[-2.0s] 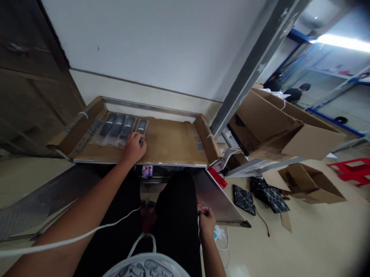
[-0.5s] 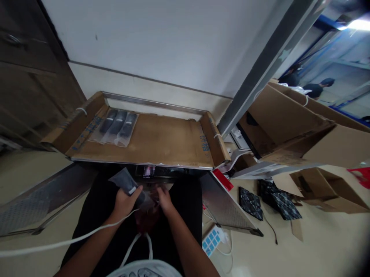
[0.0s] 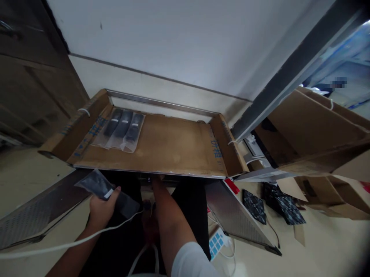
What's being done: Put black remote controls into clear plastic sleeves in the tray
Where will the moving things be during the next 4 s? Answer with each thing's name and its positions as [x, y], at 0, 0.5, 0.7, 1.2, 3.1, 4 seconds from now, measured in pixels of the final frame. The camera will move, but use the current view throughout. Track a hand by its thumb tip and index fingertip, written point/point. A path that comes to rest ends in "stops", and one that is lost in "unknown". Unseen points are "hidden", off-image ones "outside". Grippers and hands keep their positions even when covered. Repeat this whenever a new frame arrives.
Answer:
black remote control: [110, 195] [112, 192] [136, 191] [154, 199] [205, 136] [209, 132]
clear plastic sleeve: [109, 194] [112, 191] [135, 189] [147, 198] [120, 139] [155, 138]
left hand: [119, 187]/[113, 189] [123, 184]/[118, 188] [140, 185]/[137, 186] [137, 179]/[140, 188] [106, 123]/[109, 124] [135, 132]/[134, 136]

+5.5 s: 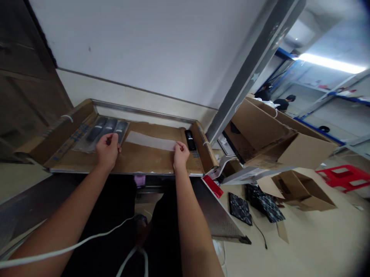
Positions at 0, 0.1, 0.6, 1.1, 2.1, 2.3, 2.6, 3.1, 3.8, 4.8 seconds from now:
clear plastic sleeve: [151, 142] [161, 139] [143, 138] stops
black remote control: [119, 132] [119, 132] [119, 132] [122, 131] [129, 209] [128, 211] [127, 213] [129, 212] [128, 216] [177, 157]
clear plastic sleeve: [119, 133] [119, 133] [119, 133] [121, 136] [128, 207] [128, 212] [126, 213] [127, 210] [121, 209] [115, 155]
left hand: [118, 135]/[117, 136] [117, 135]/[117, 137] [121, 137]/[122, 140] [129, 142]/[120, 134] [133, 204]/[133, 200] [112, 188]/[120, 189] [114, 186]/[114, 205] [112, 187]/[114, 198] [123, 186]/[109, 195] [75, 131]/[80, 145]
right hand: [177, 145]/[178, 142] [180, 145]/[180, 143] [167, 144]/[164, 147] [166, 144]/[165, 146] [127, 227]/[127, 217] [127, 232]/[125, 221] [130, 233]/[125, 220] [127, 235]/[126, 221] [124, 239]/[126, 223] [172, 163]/[180, 152]

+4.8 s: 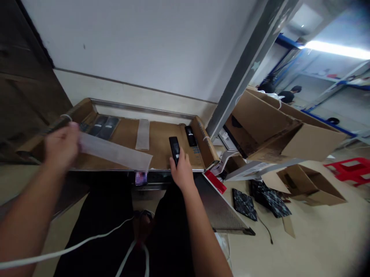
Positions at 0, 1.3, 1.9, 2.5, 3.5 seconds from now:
black remote control: [176, 153] [181, 134] [182, 133] [182, 136] [182, 136]
clear plastic sleeve: [114, 152] [133, 157] [133, 157] [133, 153] [145, 135]
left hand: [72, 129]/[78, 143] [112, 135]/[109, 146] [113, 135]/[110, 146] [108, 134]/[108, 144] [111, 136]/[112, 143]
right hand: [171, 159]/[180, 148] [182, 136]/[181, 136] [184, 135]/[181, 135] [155, 153]/[156, 154] [163, 144]/[160, 146]

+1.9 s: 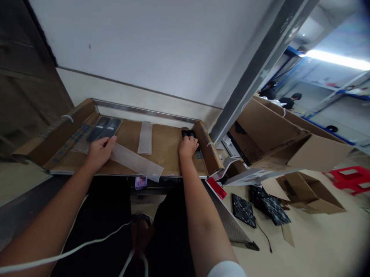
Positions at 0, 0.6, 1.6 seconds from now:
clear plastic sleeve: [135, 162] [135, 158] [149, 139]
right hand: [187, 140]/[184, 140] [158, 158]/[158, 159] [167, 149]/[163, 150]

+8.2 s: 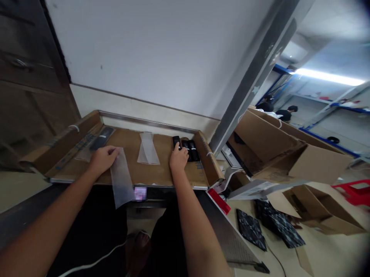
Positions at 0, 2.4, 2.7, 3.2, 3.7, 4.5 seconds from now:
clear plastic sleeve: [121, 178] [138, 159] [141, 160] [144, 159] [146, 158] [150, 148]
left hand: [119, 150]/[119, 151] [117, 141]/[120, 142] [120, 142]/[122, 142] [121, 141]/[121, 142] [126, 145]/[119, 143] [116, 144]/[109, 140]
right hand: [176, 152]/[178, 143] [147, 196]/[144, 203] [166, 176]/[170, 170] [164, 162]/[164, 166] [169, 159]/[168, 163] [173, 155]/[171, 156]

